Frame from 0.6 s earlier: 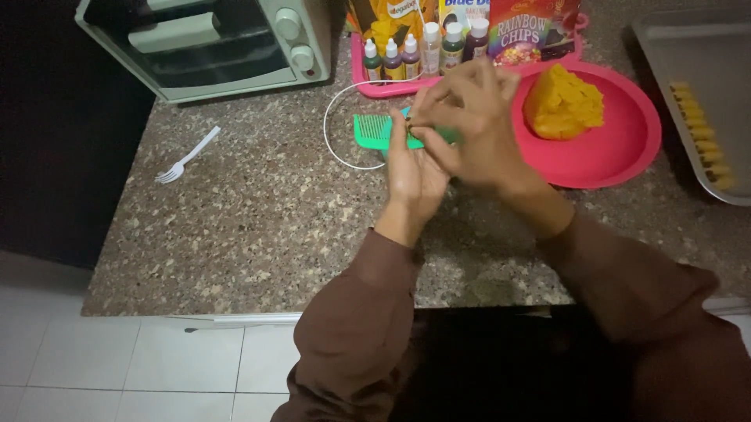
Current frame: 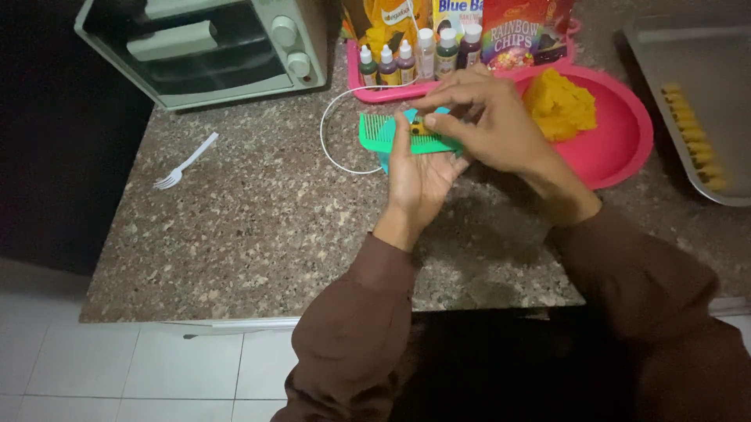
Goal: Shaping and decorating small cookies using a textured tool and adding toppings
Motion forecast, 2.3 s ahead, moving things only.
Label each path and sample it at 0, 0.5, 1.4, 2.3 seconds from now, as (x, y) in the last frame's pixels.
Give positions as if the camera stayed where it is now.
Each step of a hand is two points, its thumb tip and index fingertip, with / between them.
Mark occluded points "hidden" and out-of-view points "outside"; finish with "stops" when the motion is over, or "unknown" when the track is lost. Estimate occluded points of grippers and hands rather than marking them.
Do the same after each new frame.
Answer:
green plastic comb: (413, 136) (416, 130) (643, 101) (629, 117)
small yellow dough cookie: (421, 125) (433, 119) (720, 28) (660, 70)
left hand: (400, 112)/(444, 99) (401, 103)/(441, 77) (620, 63)/(653, 50) (603, 81)/(644, 72)
right hand: (420, 123)/(415, 107) (450, 114)/(442, 98) (717, 34)/(721, 27) (663, 69)/(663, 66)

